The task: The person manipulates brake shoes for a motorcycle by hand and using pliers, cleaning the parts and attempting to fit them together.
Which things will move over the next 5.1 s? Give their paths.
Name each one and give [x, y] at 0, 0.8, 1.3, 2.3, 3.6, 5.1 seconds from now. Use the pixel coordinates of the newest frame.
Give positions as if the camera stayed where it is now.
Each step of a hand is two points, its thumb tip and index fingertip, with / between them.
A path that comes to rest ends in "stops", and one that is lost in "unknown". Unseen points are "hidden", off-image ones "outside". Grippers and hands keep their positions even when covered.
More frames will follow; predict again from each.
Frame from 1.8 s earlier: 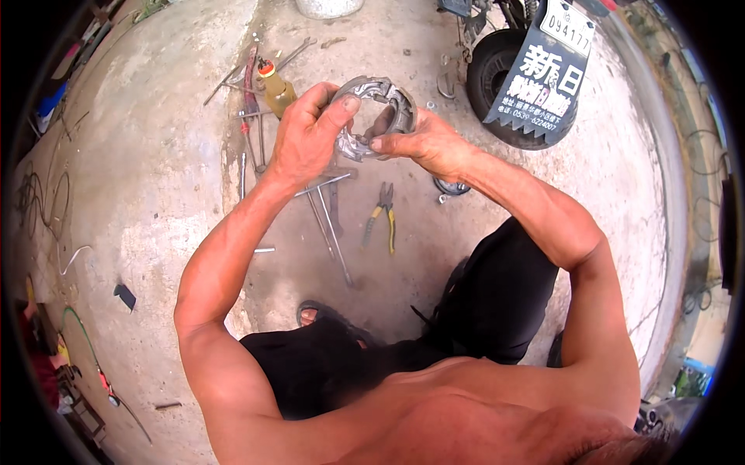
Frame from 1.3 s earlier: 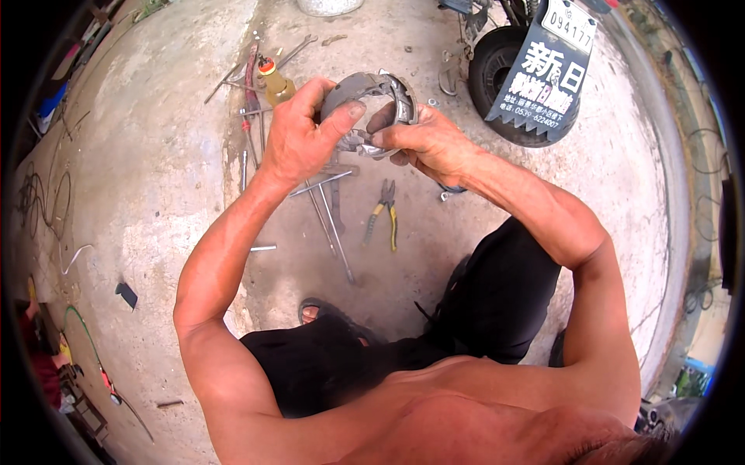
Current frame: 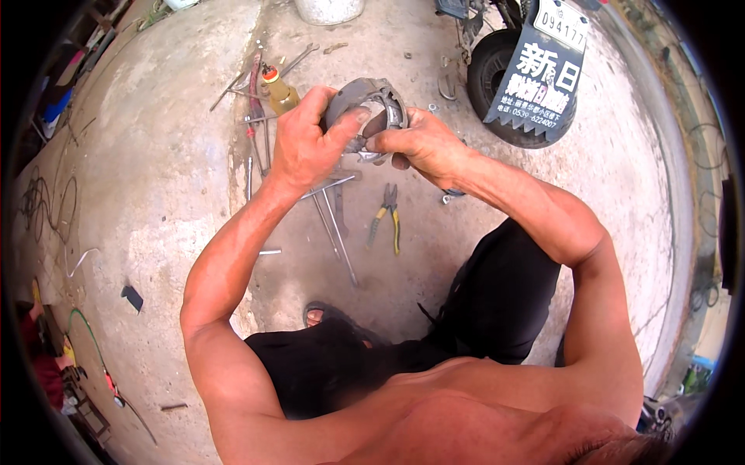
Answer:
grey ring-shaped brake shoe pair: [365, 117] [366, 120] [373, 129] [372, 132] [360, 139] [385, 126]
left hand: [364, 114]/[340, 106] [343, 104]/[345, 104] [351, 121]/[345, 116] [350, 125]/[363, 88] [343, 126]/[361, 96] [374, 222]/[358, 216]
right hand: [371, 144]/[370, 136] [381, 128]/[372, 113] [388, 120]/[371, 107] [389, 118]/[370, 101] [393, 137]/[371, 134] [398, 123]/[388, 133]

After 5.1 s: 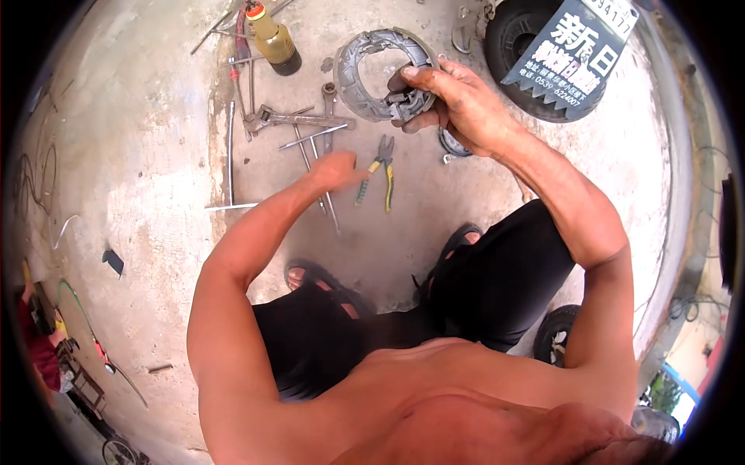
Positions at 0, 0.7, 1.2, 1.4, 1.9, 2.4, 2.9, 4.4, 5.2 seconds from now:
grey ring-shaped brake shoe pair: [387, 76] [407, 40] [417, 28] [419, 25] [410, 39] [405, 43] [405, 45] [417, 56] [418, 65]
pliers with yellow-green handles: [380, 169] [370, 130] [374, 72] [344, 64] [399, 58] [385, 58] [384, 64] [392, 90] [394, 98]
left hand: [364, 177]/[347, 168] [362, 153]/[358, 148] [345, 126]/[358, 85] [313, 125]/[323, 89] [342, 131]/[351, 86] [329, 120]/[344, 72] [327, 119]/[346, 71] [346, 133]/[360, 88] [361, 142]/[371, 109]
right hand: [404, 73]/[390, 83] [433, 48]/[408, 53] [437, 41]/[412, 44] [429, 42]/[419, 40] [416, 65]/[411, 58] [418, 73]/[410, 61] [422, 73]/[413, 62] [429, 47]/[427, 38] [432, 54]/[430, 56]

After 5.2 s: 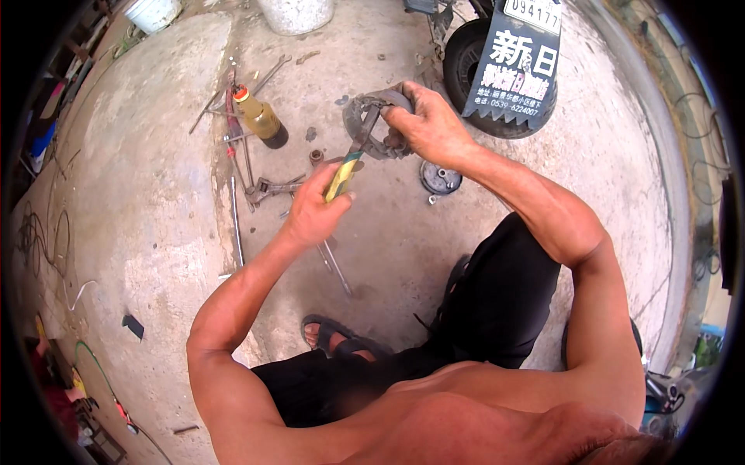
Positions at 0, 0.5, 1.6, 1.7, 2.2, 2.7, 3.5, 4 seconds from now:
grey ring-shaped brake shoe pair: [380, 122] [381, 122] [394, 140] [394, 145] [391, 121] [391, 71] [387, 74] [378, 86]
pliers with yellow-green handles: [353, 155] [354, 153] [317, 152] [323, 158] [325, 166] [339, 136] [314, 137] [303, 141]
left hand: [348, 196]/[352, 167] [353, 195]/[348, 161] [276, 192]/[303, 152] [282, 194]/[309, 157] [313, 211]/[329, 183] [340, 183]/[343, 147] [292, 184]/[313, 132] [258, 177]/[293, 136]
right hand: [387, 111]/[388, 112] [389, 111]/[388, 107] [397, 135]/[395, 130] [395, 143]/[393, 134] [402, 108]/[382, 89] [375, 101]/[371, 88] [394, 101]/[386, 95] [404, 106]/[401, 99]

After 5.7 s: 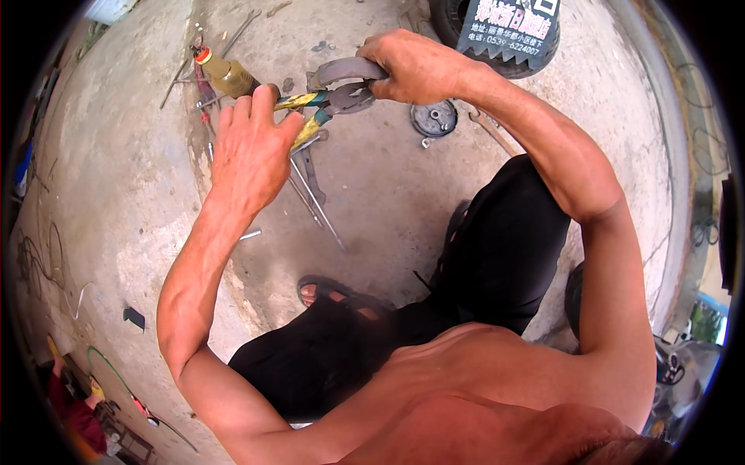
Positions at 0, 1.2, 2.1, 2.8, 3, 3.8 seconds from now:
grey ring-shaped brake shoe pair: [348, 79] [353, 61] [348, 61] [343, 68] [346, 73] [340, 76]
pliers with yellow-green handles: [319, 108] [310, 107] [308, 99] [303, 108] [307, 114] [301, 115]
left hand: [269, 140]/[290, 119] [273, 140]/[286, 111] [257, 127]/[276, 98] [263, 133]/[268, 124] [266, 141]/[272, 132] [247, 138]/[270, 113]
right hand: [380, 85]/[375, 72] [375, 66]/[375, 54] [374, 67]/[375, 54] [372, 78]/[367, 59] [374, 82]/[370, 66] [367, 86]/[367, 75]

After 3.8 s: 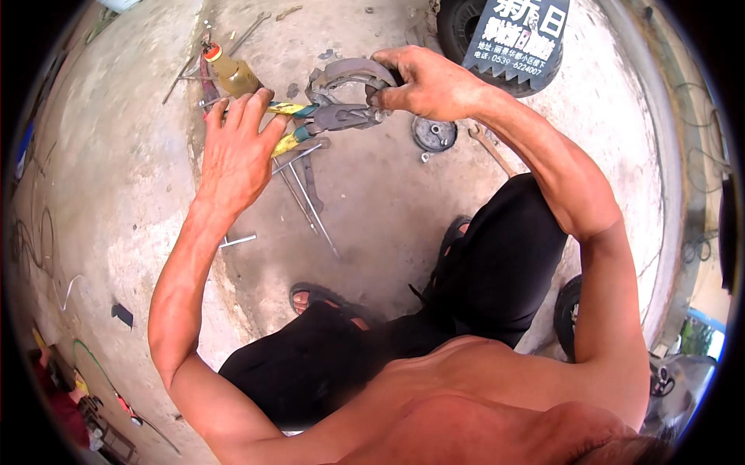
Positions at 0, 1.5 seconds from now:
left hand: [254, 140]/[279, 116] [275, 158]/[287, 132]

